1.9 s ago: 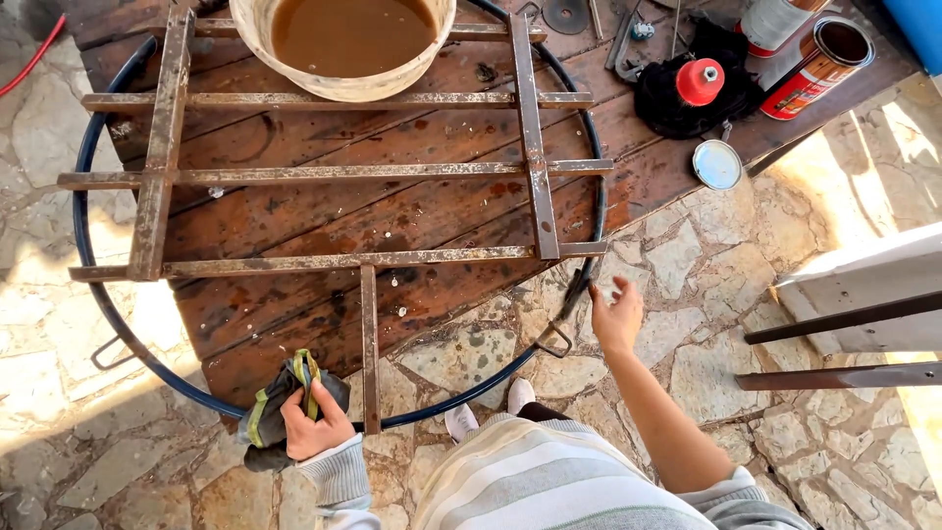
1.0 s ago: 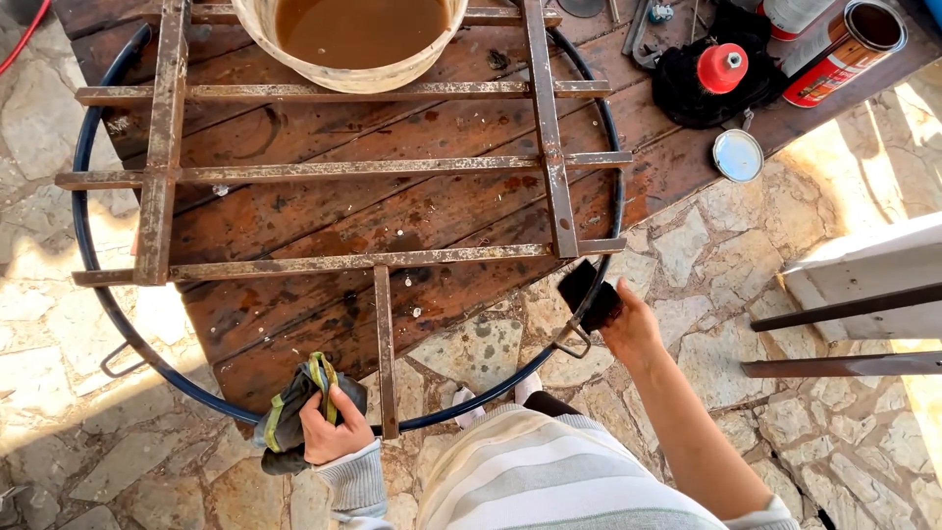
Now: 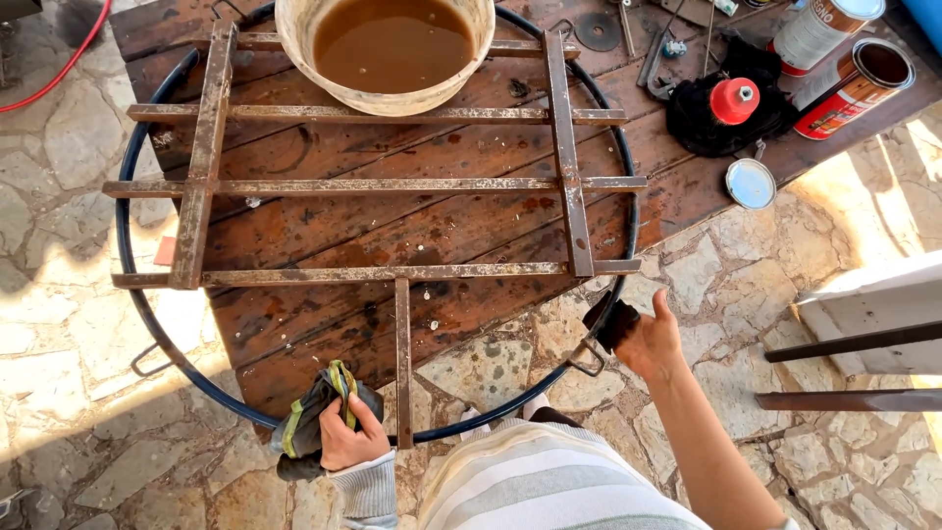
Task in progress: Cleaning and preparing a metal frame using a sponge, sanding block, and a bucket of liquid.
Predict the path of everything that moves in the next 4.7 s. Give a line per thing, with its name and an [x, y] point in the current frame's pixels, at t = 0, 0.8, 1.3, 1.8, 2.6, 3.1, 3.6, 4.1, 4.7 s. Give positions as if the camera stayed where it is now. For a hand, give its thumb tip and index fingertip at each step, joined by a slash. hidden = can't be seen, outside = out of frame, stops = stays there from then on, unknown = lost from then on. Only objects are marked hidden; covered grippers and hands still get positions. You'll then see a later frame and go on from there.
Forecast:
black sanding pad: [611, 321] [610, 320] [586, 330] [599, 322] [599, 327] [624, 329] [617, 322] [612, 334] [616, 333]
right hand: [660, 287]/[597, 305] [639, 279]/[618, 306] [590, 275]/[623, 304] [624, 263]/[624, 279] [593, 298]/[596, 306] [643, 308]/[632, 318] [625, 308]/[610, 306] [626, 301]/[611, 315] [636, 298]/[612, 316]

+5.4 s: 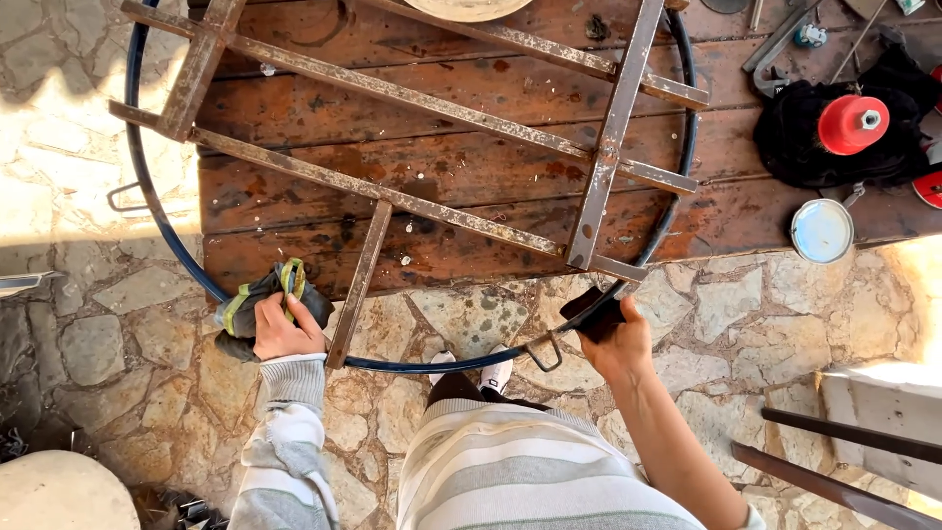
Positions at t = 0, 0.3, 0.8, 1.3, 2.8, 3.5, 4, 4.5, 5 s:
black sanding pad: [593, 312] [600, 309] [611, 300] [625, 300] [628, 339] [601, 331] [596, 324] stops
right hand: [634, 299]/[603, 303] [643, 293]/[612, 300] [662, 286]/[624, 291] [674, 277]/[631, 283] [659, 326]/[643, 331] [635, 297]/[604, 304] stops

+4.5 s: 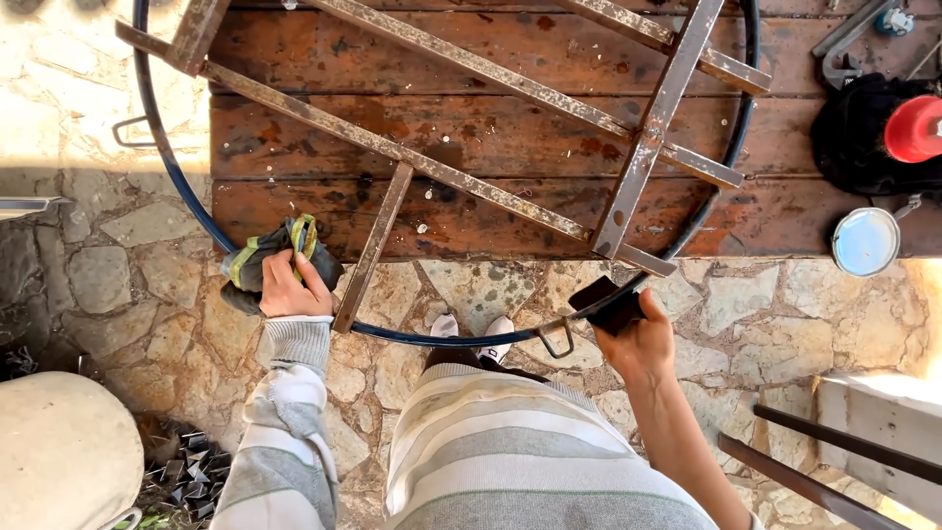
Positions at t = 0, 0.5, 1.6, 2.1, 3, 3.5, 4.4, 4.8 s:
black sanding pad: [606, 305] [612, 308] [672, 334] [627, 292] [604, 300] [587, 310] [594, 301] [596, 307]
right hand: [653, 288]/[624, 292] [659, 290]/[630, 293] [693, 328]/[683, 331] [677, 271]/[641, 272] [627, 271]/[614, 274] [597, 269]/[597, 285] [635, 261]/[596, 286] [655, 269]/[604, 303]

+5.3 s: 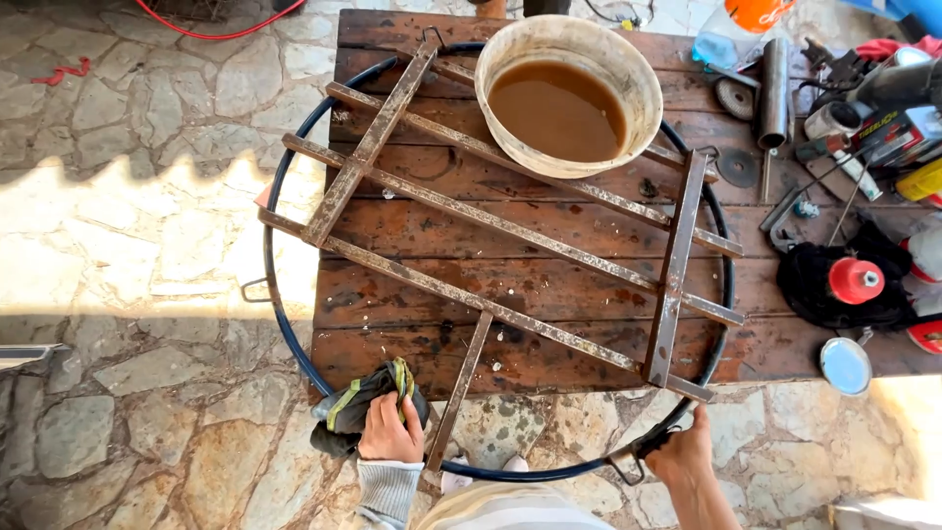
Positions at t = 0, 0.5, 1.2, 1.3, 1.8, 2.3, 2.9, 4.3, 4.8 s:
black sanding pad: [656, 440] [662, 434] [669, 428] [669, 426] [673, 424] [682, 417] [680, 412] [656, 441] [650, 447]
right hand: [701, 400]/[648, 419] [715, 396]/[676, 432] [721, 403]/[677, 420] [723, 406]/[675, 419] [735, 406]/[676, 407] [768, 398]/[677, 393] [755, 399]/[677, 400] [722, 413]/[667, 427] [689, 410]/[650, 429]

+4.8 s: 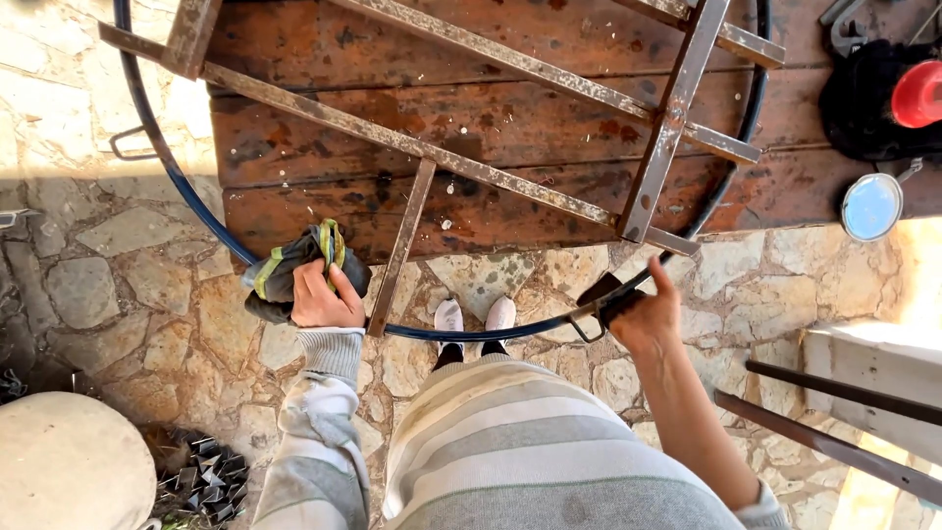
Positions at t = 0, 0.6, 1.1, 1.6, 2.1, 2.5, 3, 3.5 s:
black sanding pad: [609, 300] [665, 320] [615, 65] outside outside [674, 34] [625, 281] [629, 294]
gray rag with yellow-green trim: [300, 271] [302, 273] [292, 276] [317, 278] [323, 275] [309, 275] stops
left hand: [334, 268]/[326, 263] [338, 264]/[330, 260] [343, 264]/[336, 259] [368, 273]/[363, 269] [374, 270]/[367, 268] [350, 268]/[344, 263] [333, 258]/[325, 257] [336, 258]/[326, 261]
right hand: [658, 264]/[614, 281] [703, 314]/[676, 303] [641, 25]/[634, 25] outside outside outside/[666, 10] [608, 346]/[608, 286] [621, 379]/[617, 289]

